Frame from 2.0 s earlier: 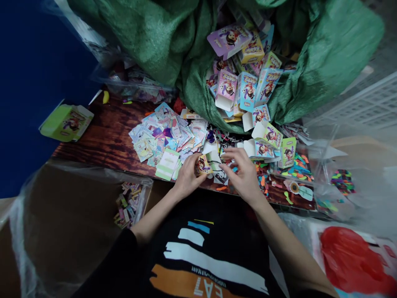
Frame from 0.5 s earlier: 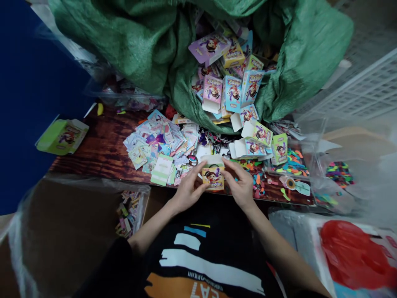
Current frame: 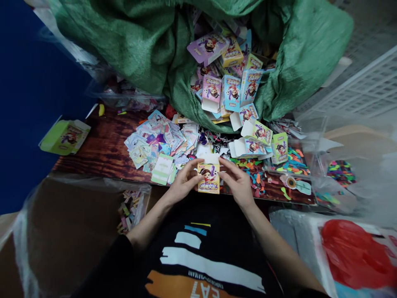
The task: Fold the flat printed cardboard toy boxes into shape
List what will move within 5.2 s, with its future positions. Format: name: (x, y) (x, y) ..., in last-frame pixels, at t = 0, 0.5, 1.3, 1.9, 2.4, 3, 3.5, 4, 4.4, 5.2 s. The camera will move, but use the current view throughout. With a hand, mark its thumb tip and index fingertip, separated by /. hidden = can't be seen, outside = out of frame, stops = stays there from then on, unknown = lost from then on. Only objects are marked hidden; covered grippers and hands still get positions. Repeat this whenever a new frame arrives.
yellow printed toy box: (208, 178) (208, 180) (207, 179) (208, 182) (206, 188) (119, 164) stops
green printed toy box: (259, 132) (259, 132) (259, 132) (259, 132) (259, 132) (262, 125) (182, 166) (164, 163) (140, 162) (150, 168)
green and white card: hidden hidden hidden hidden hidden hidden hidden (152, 170) (158, 164) (178, 150)
left hand: (205, 176)/(203, 163) (202, 177)/(202, 166) (202, 176)/(201, 159) (201, 179)/(202, 163) (203, 181)/(209, 172) (116, 157)/(102, 153) (184, 165)/(191, 158) (170, 171)/(165, 159) (145, 168)/(145, 163) (148, 168)/(157, 160)
right hand: (218, 173)/(216, 160) (215, 166)/(212, 166) (213, 166)/(214, 170) (212, 169)/(213, 174) (212, 177)/(206, 178) (255, 135)/(268, 114) (185, 173)/(186, 154) (171, 177)/(165, 168) (165, 162)/(160, 153) (186, 147)/(190, 150)

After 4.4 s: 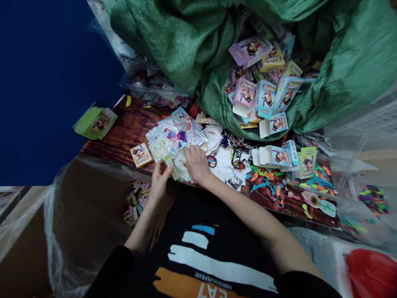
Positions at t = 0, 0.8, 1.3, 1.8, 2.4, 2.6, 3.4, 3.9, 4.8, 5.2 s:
green printed toy box: (166, 157) (178, 164) (205, 165) (218, 177) (218, 179) (213, 172) (225, 177) (233, 178) (233, 179) (230, 181)
green and white card: (181, 161) (204, 151) (218, 157) (218, 157) (227, 170) (241, 163) (241, 181) hidden hidden hidden
black and white sticker: hidden hidden hidden (243, 176) (231, 171) (254, 163) (241, 178) hidden hidden hidden
small yellow plastic toy: hidden hidden hidden hidden hidden hidden hidden hidden (270, 174) (259, 168)
left hand: (172, 163)/(169, 159) (178, 164)/(183, 157) (206, 165)/(208, 158) (218, 180)/(219, 168) (217, 181)/(219, 168) (217, 183)/(213, 162) (219, 184)/(226, 164) (225, 185)/(229, 166) (229, 188)/(229, 167) (226, 191)/(227, 171)
right hand: (187, 160)/(183, 151) (211, 148)/(215, 152) (236, 181)/(238, 179) (248, 175)/(248, 180) (237, 165)/(243, 173) (256, 160)/(261, 172) (242, 171)/(242, 176) (236, 179)/(232, 186) (270, 176)/(268, 177) (256, 172)/(258, 174)

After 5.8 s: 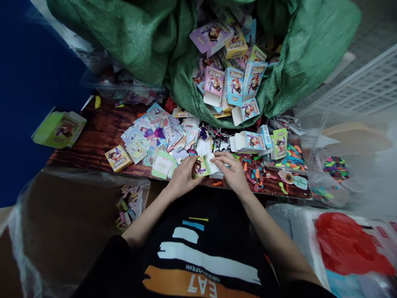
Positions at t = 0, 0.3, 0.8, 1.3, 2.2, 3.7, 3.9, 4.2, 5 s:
green printed toy box: (201, 166) (194, 164) (184, 157) (186, 159) (193, 161) (208, 178) (208, 174) (207, 176) (201, 189)
small ring trinket: hidden (217, 150) (215, 139) (205, 135) hidden hidden hidden hidden hidden
left hand: (202, 175)/(201, 158) (197, 174)/(194, 156) (190, 166)/(184, 149) (192, 169)/(185, 151) (193, 169)/(192, 151) (207, 179)/(205, 164) (207, 175)/(201, 159) (203, 178)/(203, 158) (199, 185)/(206, 176)
right hand: (213, 162)/(209, 164) (220, 149)/(215, 147) (216, 136)/(219, 142) (206, 139)/(205, 138) (202, 158)/(198, 161) (219, 164)/(214, 161) (218, 162)/(212, 157) (211, 165)/(213, 161) (208, 179)/(204, 178)

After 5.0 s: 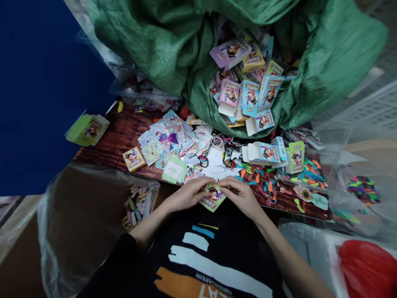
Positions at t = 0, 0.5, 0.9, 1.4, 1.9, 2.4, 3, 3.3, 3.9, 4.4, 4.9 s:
green printed toy box: (212, 197) (137, 150) stops
yellow printed toy box: (195, 120) (195, 120) (195, 120) (198, 121) (204, 157) (193, 162) (157, 165) (164, 155) (180, 159) (201, 167) (191, 166)
green and white card: (174, 170) (174, 170) (174, 170) (174, 170) (174, 170) (174, 170) (173, 165) (177, 157) (204, 154) (235, 158) (233, 158)
left hand: (210, 192)/(217, 184) (134, 152)/(125, 140) (182, 142)/(183, 133) (194, 120)/(201, 119) (195, 160)/(204, 158) (197, 168)/(196, 162) (163, 165)/(164, 164) (168, 157)/(170, 157) (188, 169)/(187, 158) (207, 182)/(201, 162) (196, 177)/(189, 160)
right hand: (220, 187)/(215, 186) (214, 184)/(211, 184) (214, 189)/(211, 188) (200, 173)/(197, 173) (209, 149)/(205, 149) (204, 180)/(198, 171) (176, 167)/(174, 153) (178, 164)/(177, 153) (212, 151)/(217, 154) (244, 151)/(247, 163) (242, 153)/(247, 161)

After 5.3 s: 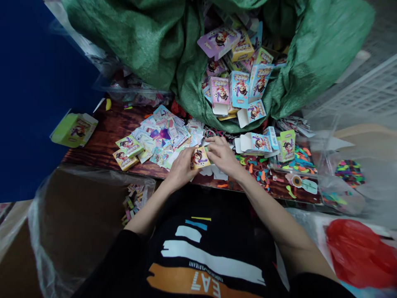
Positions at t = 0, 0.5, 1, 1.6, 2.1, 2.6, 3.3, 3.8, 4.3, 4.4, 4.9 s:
yellow printed toy box: (200, 157) (189, 152) (192, 159) (184, 158) (198, 165) (195, 163) (198, 174) (187, 166) (182, 161) (182, 162) (182, 165)
rainbow sticker: hidden hidden (216, 153) (218, 152) (211, 165) (204, 162) (224, 172) (287, 187) (299, 185) stops
left hand: (198, 168)/(198, 151) (190, 163)/(185, 147) (192, 169)/(189, 153) (183, 167)/(181, 154) (194, 173)/(196, 156) (192, 171)/(193, 156) (202, 191)/(205, 168) (192, 180)/(191, 160) (189, 174)/(184, 156) (189, 174)/(184, 157) (188, 176)/(185, 159)
right hand: (207, 151)/(209, 155) (208, 164)/(207, 163) (230, 148)/(229, 153) (234, 149)/(236, 152) (212, 154)/(213, 159) (206, 156)/(203, 158) (233, 165)/(236, 168) (291, 181)/(300, 190) (224, 169)/(222, 160) (209, 168)/(210, 152) (208, 161)/(210, 145)

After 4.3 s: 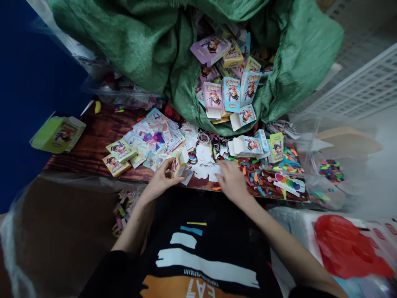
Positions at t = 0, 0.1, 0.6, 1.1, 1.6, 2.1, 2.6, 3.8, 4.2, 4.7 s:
yellow printed toy box: (177, 165) (177, 166) (177, 169) (177, 171) (180, 169) (180, 168) (182, 169) (193, 166) (197, 163) (199, 163)
pink cartoon sticker: hidden hidden hidden hidden (214, 152) (202, 164) (206, 164) (202, 156) (209, 155) (205, 157)
left hand: (185, 177)/(179, 160) (184, 178)/(179, 160) (183, 180)/(180, 162) (184, 182)/(180, 163) (186, 180)/(182, 163) (185, 180)/(181, 163) (188, 182)/(183, 162) (197, 173)/(191, 155) (197, 171)/(193, 153) (197, 171)/(195, 154)
right hand: (219, 171)/(217, 162) (204, 170)/(205, 155) (203, 163)/(205, 148) (211, 160)/(211, 150) (218, 147)/(218, 148) (208, 163)/(204, 156) (208, 167)/(208, 166) (199, 159)/(195, 161) (209, 157)/(211, 165) (207, 161)/(205, 167)

